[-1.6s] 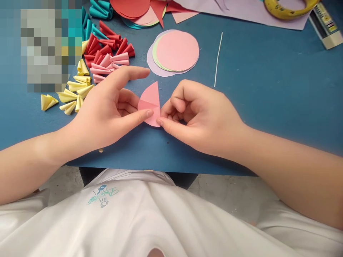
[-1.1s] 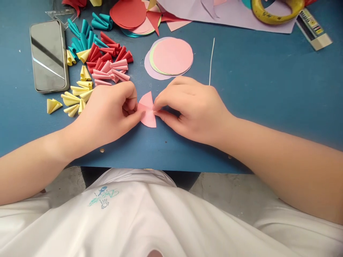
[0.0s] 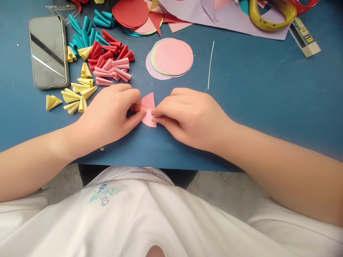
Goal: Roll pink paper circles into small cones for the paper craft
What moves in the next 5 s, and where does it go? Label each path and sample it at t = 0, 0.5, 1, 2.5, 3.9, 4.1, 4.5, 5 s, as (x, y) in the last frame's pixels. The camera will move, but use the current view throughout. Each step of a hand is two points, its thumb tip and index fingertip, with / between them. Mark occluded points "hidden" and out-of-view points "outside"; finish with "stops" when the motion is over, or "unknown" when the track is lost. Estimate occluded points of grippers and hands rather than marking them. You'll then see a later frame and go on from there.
pink paper circle: (148, 110) (149, 109) (149, 112) (152, 106) (151, 107) (155, 108) (157, 96) (154, 103)
left hand: (140, 111)/(134, 116) (140, 112)/(134, 116) (142, 110)/(142, 108) (156, 97)/(148, 95) (142, 110)/(145, 111) (141, 110)/(145, 114) (141, 101)/(141, 99) (147, 107)/(143, 101)
right hand: (156, 112)/(157, 125) (154, 116)/(150, 105) (150, 115)/(149, 109) (155, 91)/(162, 86) (152, 115)/(154, 99) (157, 109)/(155, 92) (177, 98)/(164, 97) (161, 112)/(151, 114)

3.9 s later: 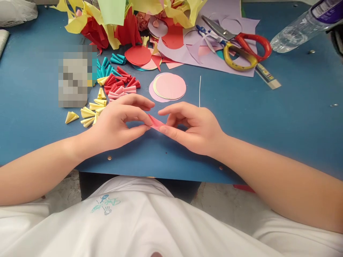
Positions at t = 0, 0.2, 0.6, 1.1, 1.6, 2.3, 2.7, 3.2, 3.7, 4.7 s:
pink paper circle: (155, 124) (159, 124) (161, 115) (158, 121) (161, 123) (155, 124) (155, 128) (159, 134) (159, 133) (159, 130)
left hand: (148, 126)/(150, 127) (147, 126)/(150, 129) (148, 119)/(148, 117) (152, 124)/(149, 118) (166, 132)/(159, 127) (160, 127)/(157, 133) (168, 131)/(156, 130) (167, 135)/(153, 130) (164, 133)/(161, 126) (159, 129)/(154, 135)
right hand: (157, 130)/(158, 118) (160, 126)/(159, 112) (176, 118)/(166, 117) (164, 128)/(156, 130) (161, 128)/(154, 128) (162, 126)/(156, 129) (154, 133)/(159, 128) (152, 133)/(163, 138) (153, 135)/(164, 140) (156, 131)/(161, 136)

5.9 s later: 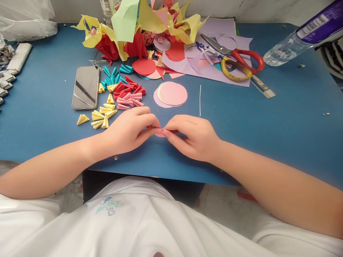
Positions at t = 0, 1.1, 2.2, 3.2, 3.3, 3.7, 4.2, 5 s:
pink paper circle: (160, 133) (160, 128) (160, 130) (160, 126) (160, 126) (161, 125) (160, 125) (157, 119)
smartphone: (86, 88) (85, 89) (85, 89) (85, 49) (112, 56) (167, 56) (165, 64) (163, 66)
left hand: (158, 129)/(156, 132) (92, 96)/(77, 92) (101, 94)/(81, 95) (112, 76)/(78, 35) (129, 82)/(103, 40) (164, 79)/(164, 48) (162, 81)/(162, 63) (163, 125)/(152, 111)
right hand: (164, 132)/(164, 137) (164, 126)/(167, 133) (163, 127)/(167, 135) (163, 124)/(168, 131) (162, 124)/(169, 131) (161, 124)/(169, 130) (163, 123)/(168, 129) (155, 123)/(158, 116)

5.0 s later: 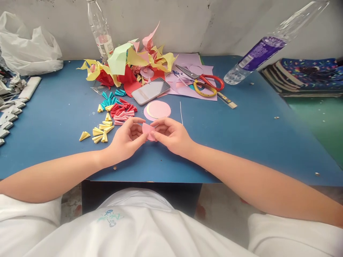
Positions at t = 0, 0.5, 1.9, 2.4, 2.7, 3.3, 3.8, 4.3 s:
left hand: (154, 136)/(145, 125) (147, 132)/(143, 121) (150, 133)/(143, 128) (149, 139)/(146, 131) (146, 142)/(146, 133) (149, 137)/(144, 134) (146, 135)/(144, 136) (147, 133)/(148, 135)
right hand: (148, 135)/(150, 129) (144, 128)/(150, 127) (147, 135)/(154, 139) (147, 136)/(151, 138) (147, 136)/(148, 139) (145, 135)/(148, 137) (147, 134)/(146, 136) (148, 133)/(148, 137)

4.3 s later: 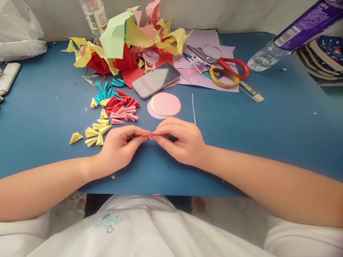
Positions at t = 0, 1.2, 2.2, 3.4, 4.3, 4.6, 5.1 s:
pink paper circle: (152, 135) (157, 142) (143, 128) (141, 129) (141, 129) (141, 130) (140, 127)
thin white stick: (193, 109) (193, 109) hidden (156, 126) (157, 124) hidden hidden
left hand: (151, 136)/(152, 137) (153, 143)/(149, 142) (150, 137)/(141, 124) (155, 135)/(134, 124) (157, 139)/(142, 124) (157, 139)/(143, 125) (155, 139)/(141, 128)
right hand: (153, 137)/(153, 141) (161, 128)/(158, 130) unknown

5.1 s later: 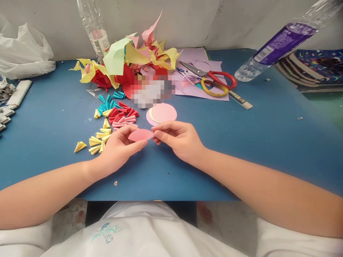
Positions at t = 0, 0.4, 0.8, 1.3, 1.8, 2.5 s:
pink paper circle: (140, 135) (140, 136) (139, 136) (141, 139) (139, 140) (140, 142)
left hand: (155, 145)/(141, 136) (156, 146)/(144, 140) (155, 144)/(144, 146) (153, 150)/(143, 149) (153, 147)/(148, 146) (153, 144)/(146, 151)
right hand: (152, 135)/(151, 133) (152, 134)/(151, 132) (151, 138)/(150, 132) (146, 150)/(149, 147) stops

